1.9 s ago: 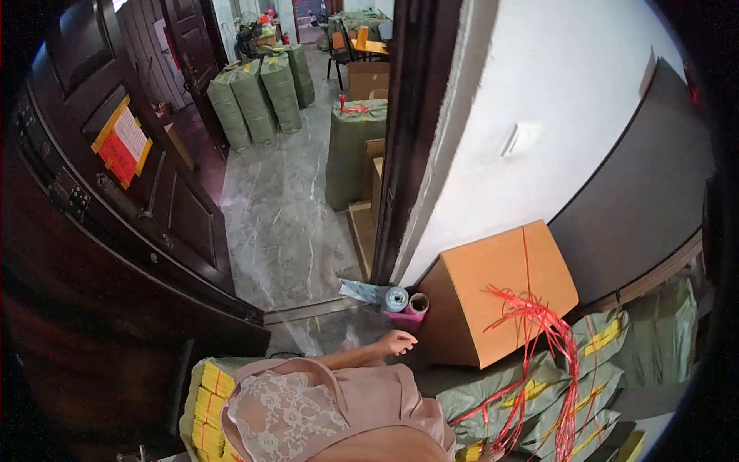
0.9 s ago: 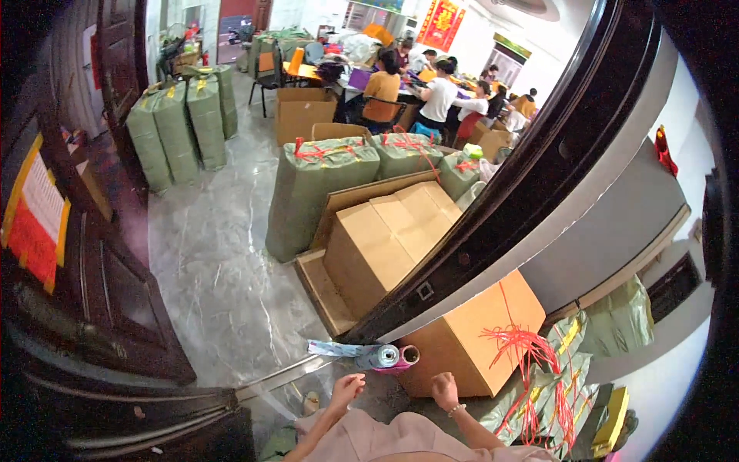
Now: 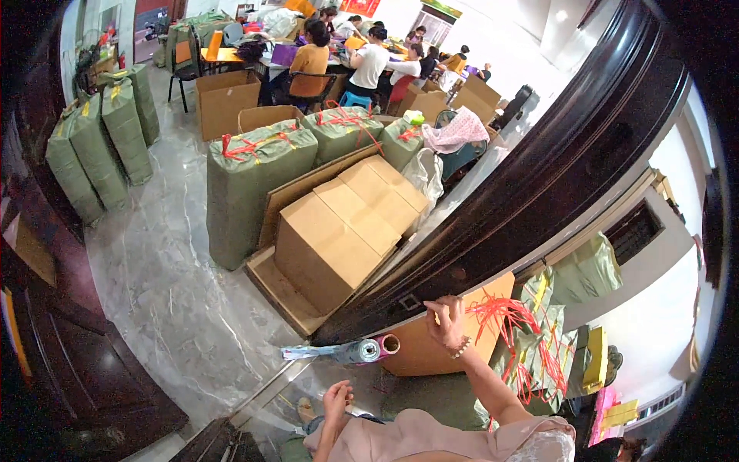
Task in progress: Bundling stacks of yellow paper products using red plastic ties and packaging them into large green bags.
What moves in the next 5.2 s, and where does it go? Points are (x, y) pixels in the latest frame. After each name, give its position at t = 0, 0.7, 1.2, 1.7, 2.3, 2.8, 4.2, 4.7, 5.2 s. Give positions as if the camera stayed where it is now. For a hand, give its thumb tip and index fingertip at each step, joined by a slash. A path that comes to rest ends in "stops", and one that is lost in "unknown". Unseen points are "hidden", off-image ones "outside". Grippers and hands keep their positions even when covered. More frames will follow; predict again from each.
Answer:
left hand: (345, 386)/(348, 382) (341, 381)/(344, 378) (338, 380)/(343, 377) (337, 379)/(342, 375) (339, 380)/(343, 376) (342, 383)/(346, 380) (406, 383)/(402, 378) (470, 396)/(468, 395) (486, 383)/(483, 384)
right hand: (435, 309)/(430, 302) (428, 313)/(424, 305) (424, 312)/(422, 305) (424, 311)/(422, 305) (424, 311)/(421, 305) (421, 309)/(419, 303) (476, 379)/(478, 376) (512, 412)/(514, 410) (522, 398)/(514, 409)

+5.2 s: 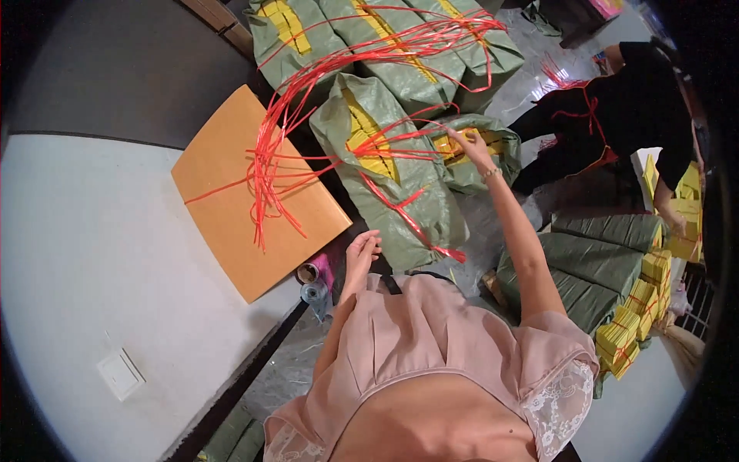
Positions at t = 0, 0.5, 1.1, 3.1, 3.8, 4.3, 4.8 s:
small bunch of red plastic ties: (395, 143) (394, 140) (402, 138) (198, 100) (216, 181) (366, 118) (380, 152)
green woven bag of yellow paper: (387, 171) (387, 171) (387, 171) (387, 171) (381, 165) (383, 152) (385, 150)
left hand: (373, 238)/(377, 233) (362, 212)/(367, 209) (376, 213)/(380, 209) (140, 81)/(150, 83) (191, 121)/(196, 123) (392, 127)/(383, 139) (401, 136)/(392, 137)
right hand: (453, 133)/(468, 137) (458, 126)/(454, 129) (460, 124)/(456, 128) (385, 12)/outside (393, 159)/(407, 139) (401, 150)/(403, 147) (397, 150)/(400, 147)

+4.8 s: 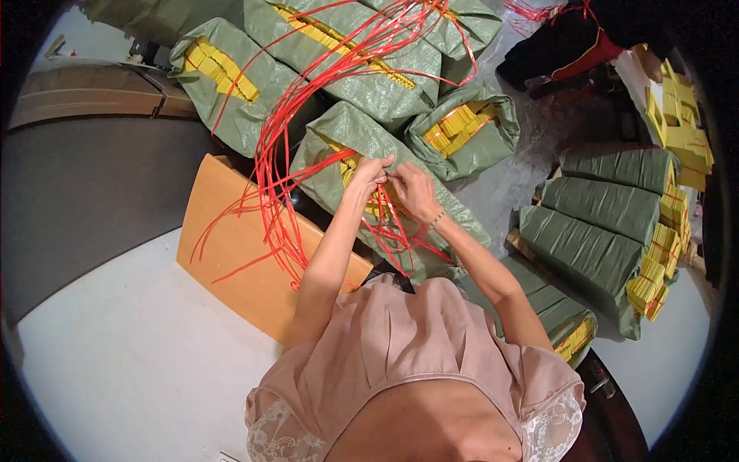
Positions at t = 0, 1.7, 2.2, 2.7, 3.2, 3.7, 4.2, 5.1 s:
small bunch of red plastic ties: (379, 191) (386, 180) (387, 180) (388, 178) (386, 179) (387, 183) (387, 182) (389, 172)
left hand: (393, 155)/(384, 159) (391, 146)/(391, 149) (391, 146)/(390, 148) (395, 146)/(393, 147) (393, 147)/(393, 150) (390, 131)/(403, 138) (381, 124)/(400, 132) (387, 138)/(393, 144)
right hand: (396, 180)/(398, 176) (441, 181)/(442, 176) (441, 182)/(442, 178) (441, 182)/(443, 178) (440, 184)/(442, 178) (390, 167)/(404, 144) (390, 160)/(405, 142) (404, 144)/(409, 133)

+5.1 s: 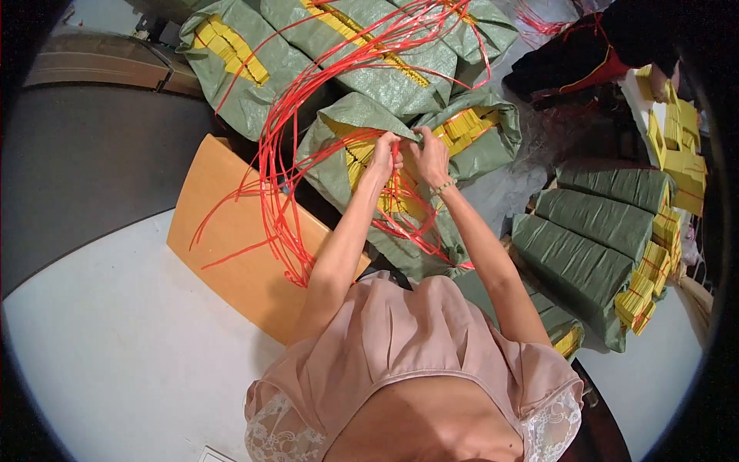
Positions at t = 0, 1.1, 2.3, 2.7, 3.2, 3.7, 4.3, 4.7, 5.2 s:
small bunch of red plastic ties: (394, 167) (376, 139) (398, 167) (391, 179) (405, 182) stops
left hand: (395, 133)/(400, 139) (388, 139)/(389, 141) (405, 139)/(407, 138) (411, 134)/(408, 138) stops
right hand: (412, 141)/(417, 130) (413, 136)/(406, 134) (417, 150)/(415, 136) (407, 161)/(410, 140) (418, 135)/(416, 133) stops

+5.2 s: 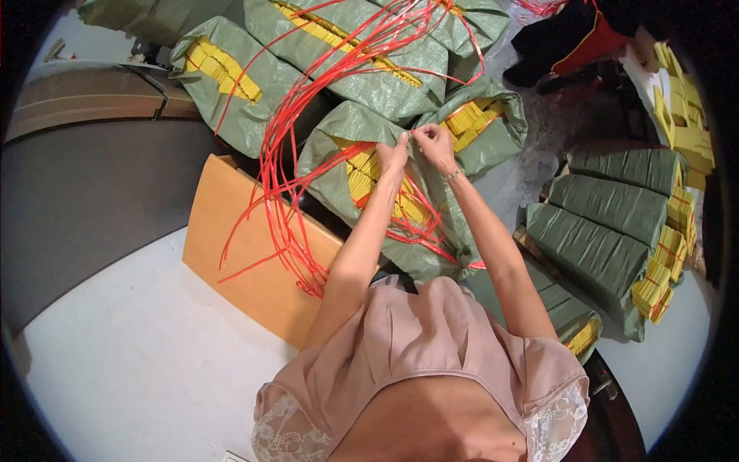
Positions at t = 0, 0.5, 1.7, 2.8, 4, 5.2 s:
small bunch of red plastic ties: (409, 185) (407, 187) (468, 115) (484, 222) (604, 346) (437, 233)
green woven bag of yellow paper: (390, 188) (391, 189) (393, 190) (397, 190) (400, 203) (394, 197)
left hand: (406, 135)/(396, 130) (400, 137)/(387, 132) (389, 135)/(378, 127) (384, 148)/(370, 146) (418, 180)/(432, 162) (429, 219)/(425, 214)
right hand: (414, 132)/(417, 135) (411, 131)/(412, 138) (543, 87)/(541, 100) (559, 272)/(543, 286) (633, 347)/(622, 347) (502, 207)/(505, 208)

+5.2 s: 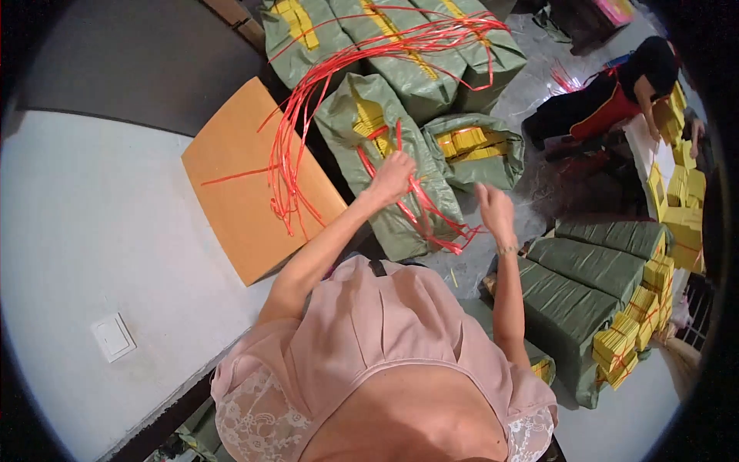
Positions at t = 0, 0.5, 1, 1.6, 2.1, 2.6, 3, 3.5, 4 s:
small bunch of red plastic ties: (416, 191) (435, 156) (417, 159) (402, 155) (397, 155) (386, 148) (378, 159) (355, 184) (383, 167)
left hand: (413, 174)/(411, 170) (376, 151)/(372, 139) (370, 133)/(365, 146) (378, 131)/(370, 139) (385, 126)/(375, 135) (381, 124)/(376, 134) (381, 123)/(378, 131) (367, 155)/(370, 167) (375, 158)/(374, 165)
right hand: (480, 186)/(483, 196) (412, 138)/(416, 147) (405, 150)/(414, 148) (393, 158)/(400, 155) (391, 155)/(400, 156) (382, 152)/(389, 158) (371, 169)/(378, 172) (350, 214)/(358, 215) (401, 139)/(389, 140)

